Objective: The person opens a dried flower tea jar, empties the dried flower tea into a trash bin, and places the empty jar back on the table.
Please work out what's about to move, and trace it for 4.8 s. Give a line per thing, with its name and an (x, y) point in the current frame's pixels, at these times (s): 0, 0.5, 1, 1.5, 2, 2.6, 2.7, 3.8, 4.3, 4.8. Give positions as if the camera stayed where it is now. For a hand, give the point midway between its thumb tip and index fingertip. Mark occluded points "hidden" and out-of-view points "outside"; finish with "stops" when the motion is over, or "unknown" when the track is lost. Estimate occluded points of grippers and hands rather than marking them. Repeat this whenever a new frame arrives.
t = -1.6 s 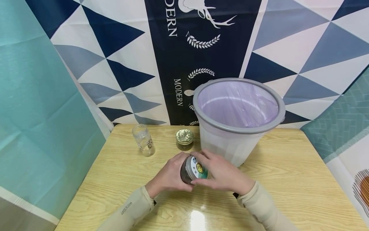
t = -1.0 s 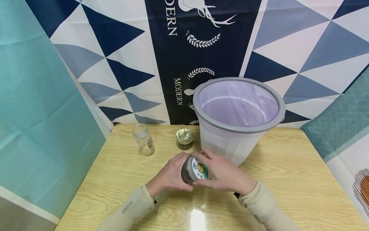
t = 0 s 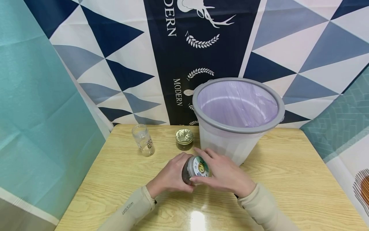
clear plastic lid with green and white label: (200, 167) (201, 170) (201, 171) (203, 171) (208, 172) (238, 174) (242, 174) (267, 166) (264, 171) (263, 173)
right hand: (199, 164) (199, 167) (199, 170) (200, 172) (207, 170) (237, 173) (241, 173) (265, 163) (264, 167) (264, 172)

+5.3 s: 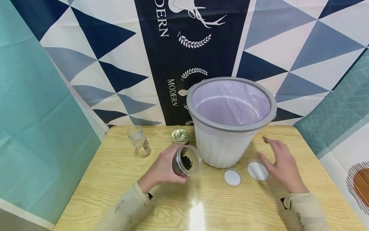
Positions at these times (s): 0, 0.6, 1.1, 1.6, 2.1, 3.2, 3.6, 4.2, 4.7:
clear plastic tea jar: (186, 161) (176, 120) (178, 100) (189, 77) (201, 70) (210, 78) (211, 77) (213, 79) (213, 80)
left hand: (194, 163) (185, 123) (186, 101) (195, 79) (205, 72) (215, 77) (215, 75) (220, 67) (220, 67)
right hand: (267, 145) (252, 120) (243, 130) stops

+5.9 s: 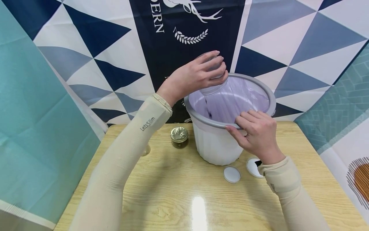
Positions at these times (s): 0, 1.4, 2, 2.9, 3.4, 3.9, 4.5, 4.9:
clear plastic tea jar: (212, 78) (207, 79) (186, 81) (161, 104) (156, 142) (152, 156) (151, 157) (150, 155)
left hand: (223, 67) (216, 66) (194, 77) (169, 102) (165, 142) (159, 156) (157, 155) (155, 154)

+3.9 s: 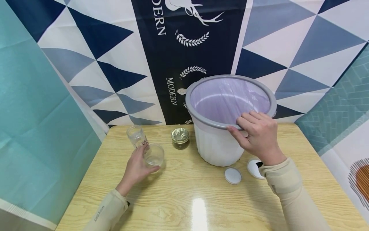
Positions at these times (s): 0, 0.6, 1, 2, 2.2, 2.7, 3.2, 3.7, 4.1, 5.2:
small jar of dark dried flower tea: (180, 142) (180, 142) (180, 142) (180, 142) (180, 142) (180, 142) (180, 142) (179, 151) (175, 156) (186, 162)
gold metal lid: (180, 135) (180, 135) (180, 135) (180, 135) (180, 135) (179, 134) (180, 136) (179, 144) (178, 151) (194, 161)
left hand: (160, 157) (158, 156) (156, 154) (179, 143) (183, 137) (185, 133) (187, 135) (187, 144) (188, 153) (199, 164)
right hand: (243, 129) (243, 129) (242, 129) (209, 138) (196, 144) (185, 150) (190, 149) (194, 148) (197, 148) (193, 159)

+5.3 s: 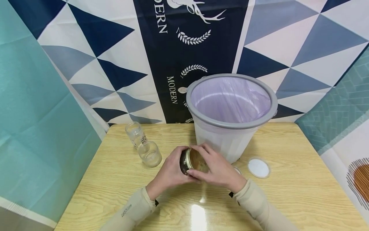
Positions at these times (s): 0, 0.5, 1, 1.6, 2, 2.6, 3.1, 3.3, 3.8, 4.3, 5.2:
small jar of dark dried flower tea: (187, 162) (188, 165) (191, 165) (189, 167) stops
gold metal lid: (195, 160) (198, 162) (200, 161) (200, 163) (201, 165) stops
right hand: (195, 159) (198, 159) (200, 157) (201, 156) (202, 163) (202, 163) (203, 161) (202, 167) (204, 163) stops

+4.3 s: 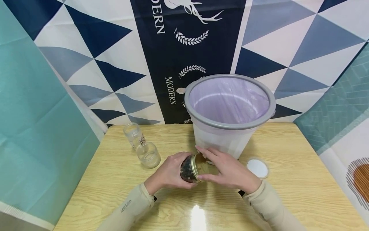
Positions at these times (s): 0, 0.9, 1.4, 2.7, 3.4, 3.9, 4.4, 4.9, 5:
gold metal lid: (200, 166) (201, 166) (202, 166) (202, 168) (208, 167) (217, 168) (230, 167) (248, 165) (251, 164)
right hand: (203, 162) (202, 164) (202, 164) (200, 169) (208, 167) (216, 168) (231, 167) (249, 165) (252, 164)

